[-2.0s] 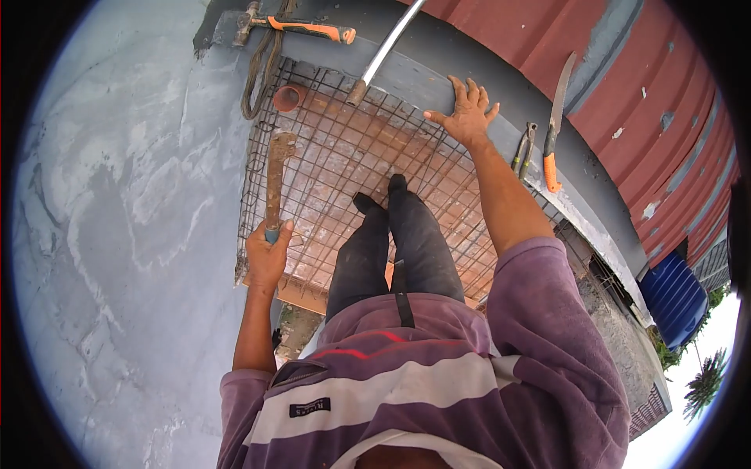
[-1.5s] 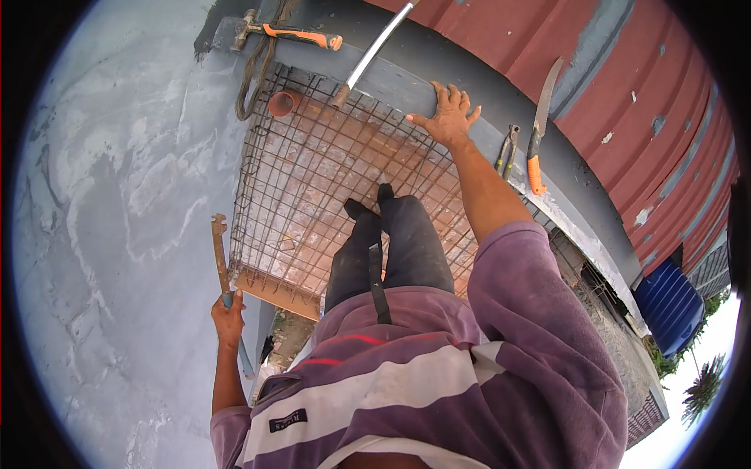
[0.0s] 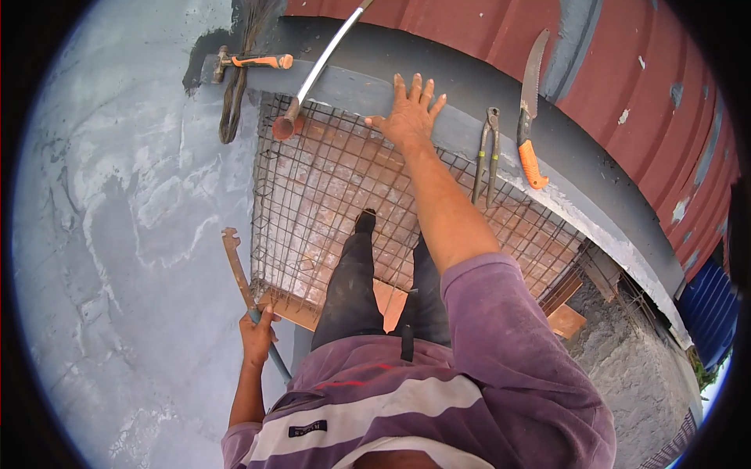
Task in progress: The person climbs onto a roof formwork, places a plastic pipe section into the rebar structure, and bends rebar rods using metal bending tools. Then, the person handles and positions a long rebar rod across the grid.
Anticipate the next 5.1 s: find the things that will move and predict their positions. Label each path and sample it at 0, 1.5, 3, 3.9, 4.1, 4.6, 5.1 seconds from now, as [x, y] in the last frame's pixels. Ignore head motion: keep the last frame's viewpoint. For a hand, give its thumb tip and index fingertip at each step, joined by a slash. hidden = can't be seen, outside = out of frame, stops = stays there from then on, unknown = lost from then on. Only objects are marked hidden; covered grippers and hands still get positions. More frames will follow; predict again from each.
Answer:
rebar bender with blue pipe handle: [255, 313] [373, 121] [227, 119] [244, 204] [244, 200] [248, 189] [252, 193]
long rebar rod: hidden [423, 188] [387, 218] [392, 228] [392, 224] [396, 222] [386, 229]
left hand: [270, 306]/[273, 307] [387, 125]/[379, 94] [216, 102]/[233, 104] [234, 185]/[244, 184] [246, 183]/[254, 181] [257, 184]/[243, 177] [253, 188]/[241, 183]
right hand: [373, 116]/[398, 80] [418, 183]/[420, 185] [384, 184]/[388, 196] [391, 182]/[389, 192] [396, 180]/[395, 191] [403, 186]/[403, 200] [393, 194]/[392, 209]

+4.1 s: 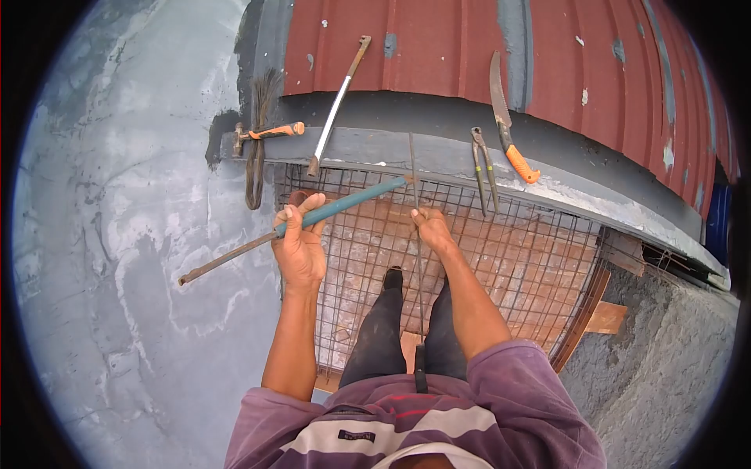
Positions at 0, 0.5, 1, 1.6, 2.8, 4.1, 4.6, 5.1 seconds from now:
rebar bender with blue pipe handle: [290, 225] [291, 221] [292, 228] [299, 224] [316, 196] [317, 212] [324, 201] [344, 185]
rebar bender with chrome pipe handle: [336, 104] [336, 104] [336, 104] [336, 104] [336, 104] [336, 103] [356, 79] outside
long rebar rod: [419, 244] [429, 237] [419, 247] [420, 249] [413, 233] [411, 219] stops
left hand: [291, 209]/[297, 209] [298, 216]/[285, 211] [293, 224]/[282, 220] [285, 220]/[282, 220] [327, 174]/[337, 183] [313, 184]/[338, 211] [319, 173]/[343, 203] [338, 160]/[356, 193]
right hand: [413, 210]/[414, 222] [420, 213]/[423, 227] [413, 223]/[416, 238] [413, 224]/[414, 235] [404, 192]/[409, 202] [310, 143]/[322, 148] [343, 93]/[348, 100] outside/[412, 7]

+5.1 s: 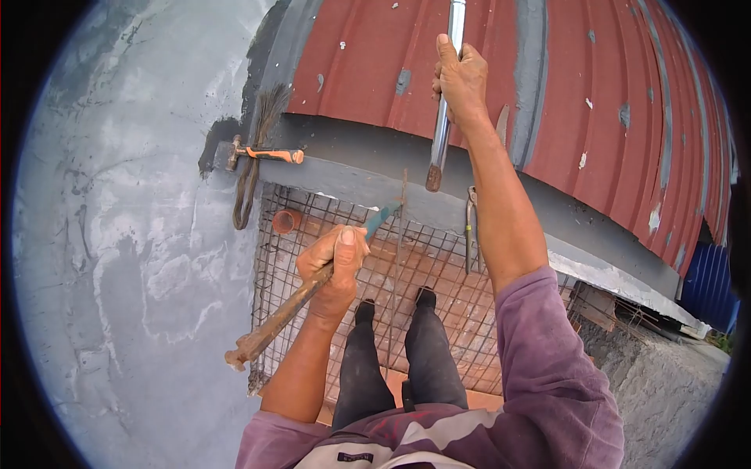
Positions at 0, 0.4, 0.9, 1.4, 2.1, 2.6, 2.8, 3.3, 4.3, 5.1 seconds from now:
rebar bender with blue pipe handle: [346, 254] [342, 246] [346, 244] [368, 245] [350, 225] [337, 222] [341, 215] [331, 217] [316, 239] [311, 258]
rebar bender with chrome pipe handle: [452, 47] [453, 62] [432, 73] [422, 80] [425, 87] [424, 91] [423, 92] [405, 65] [427, 54] [432, 77]
left hand: [345, 230]/[356, 262] [335, 226]/[349, 258] [345, 224]/[356, 259] [372, 222]/[379, 254] [310, 209]/[333, 237] [292, 209]/[316, 237] [302, 206]/[325, 233] [291, 202]/[316, 230] [258, 238]/[303, 255] [270, 230]/[305, 263]
right hand: [438, 40]/[444, 62] [456, 21]/[452, 35] [435, 34]/[434, 41] [418, 34]/[418, 41] [422, 26]/[422, 43] [422, 26]/[423, 44] [420, 27]/[421, 46] [387, 22]/[392, 37] outside unknown

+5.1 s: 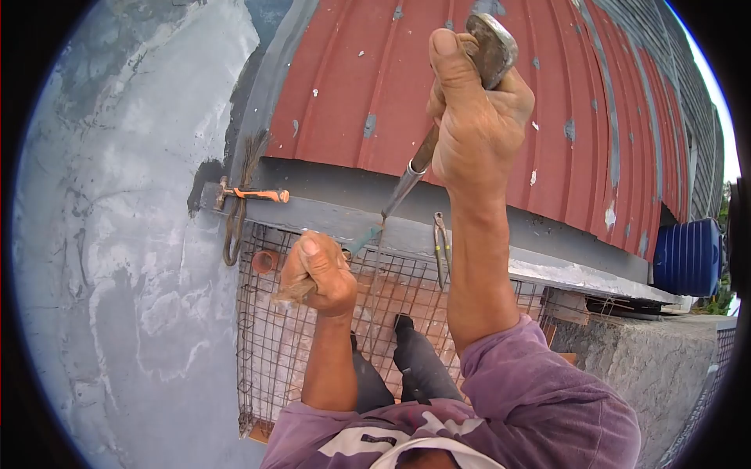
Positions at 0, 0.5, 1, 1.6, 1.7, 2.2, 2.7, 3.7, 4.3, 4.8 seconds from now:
rebar bender with blue pipe handle: [340, 258] [346, 284] [373, 285] [361, 268] [367, 266] [382, 264] [382, 296] [298, 347] [161, 364] [111, 352]
rebar bender with chrome pipe handle: [432, 143] [436, 312] [463, 308] [444, 286] [448, 287] [442, 315] [438, 320] [286, 309] [127, 317] [84, 320]
long rebar rod: [374, 281] [379, 243] [366, 305] [365, 291] [366, 287] [373, 288] [372, 296] [388, 322] stops
left hand: [311, 237]/[333, 264] [345, 247]/[354, 273] [434, 263]/[409, 290] [422, 259]/[400, 290] [427, 259]/[403, 289] [446, 270]/[415, 296] [428, 303]/[400, 323] [307, 320]/[309, 317] [154, 338]/[159, 340] [91, 315]/[93, 317]
right hand: [441, 38]/[440, 69] outside/[465, 411] [554, 374]/[521, 292] [499, 377]/[497, 361] [494, 383]/[492, 368] [460, 411]/[463, 397] [461, 405]/[463, 391] [360, 417]/[364, 391] [458, 404]/[466, 397] [472, 417]/[479, 411]

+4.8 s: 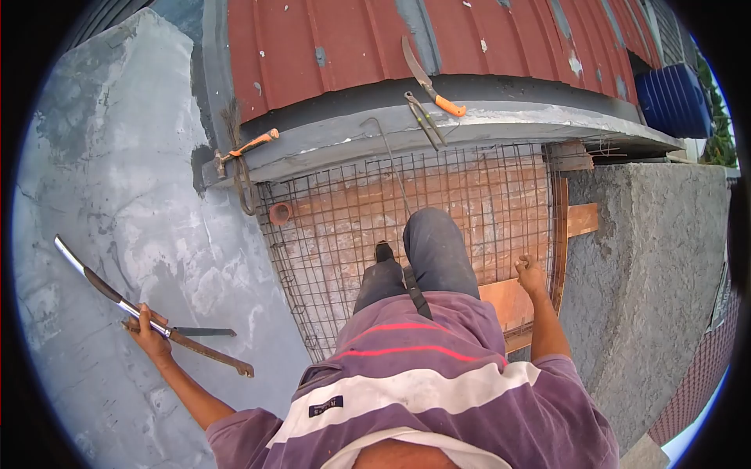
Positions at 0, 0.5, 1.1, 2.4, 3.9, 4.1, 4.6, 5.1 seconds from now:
rebar bender with blue pipe handle: [173, 331] [167, 331] [169, 330] [168, 329] [217, 253] [280, 224] [412, 223] [414, 238]
rebar bender with chrome pipe handle: [138, 314] [129, 316] [127, 316] [136, 313] [156, 233] [209, 183] [435, 195] [438, 228]
long rebar rod: [404, 197] [404, 197] [413, 217] [656, 272] [657, 227] [563, 324] [504, 367] [482, 351]
left hand: [143, 304]/[146, 307] [140, 315]/[141, 316] [136, 313]/[138, 316] [135, 301]/[137, 305] [176, 215]/[182, 217] [230, 179]/[233, 182] [438, 212]/[442, 203] [431, 239]/[429, 238]
right hand: [517, 262]/[521, 256] [492, 251]/[496, 245] [417, 229]/[428, 216] [708, 154]/[705, 176] unknown

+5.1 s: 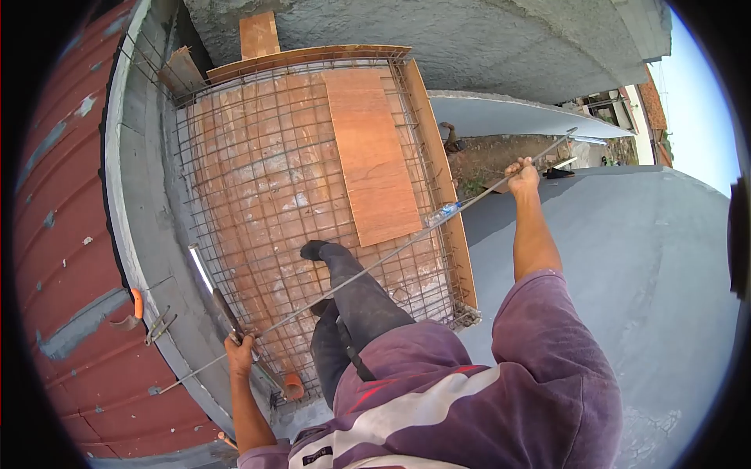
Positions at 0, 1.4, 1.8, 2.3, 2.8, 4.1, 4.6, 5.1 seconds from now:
rebar bender with blue pipe handle: [252, 358] [259, 330] [248, 357] [245, 434] [260, 459] [177, 445] outside outside
rebar bender with chrome pipe handle: [237, 328] [251, 295] [232, 327] [233, 446] outside [174, 440] [164, 386] [164, 386]
long rebar rod: [381, 260] [256, 312] [234, 334] [244, 326] [250, 319] [162, 424] [176, 407] [179, 401]
left hand: [250, 334]/[250, 335] [262, 304]/[255, 302] [246, 335]/[242, 334] [229, 433]/[234, 431] outside/[250, 467] [161, 439]/[166, 434] outside outside
right hand: [525, 158]/[518, 160] [297, 281]/[289, 261] [273, 306]/[266, 293] [263, 315]/[259, 305] [273, 308]/[273, 298] [203, 425]/[200, 412] [186, 393]/[184, 386] [188, 389]/[188, 385]

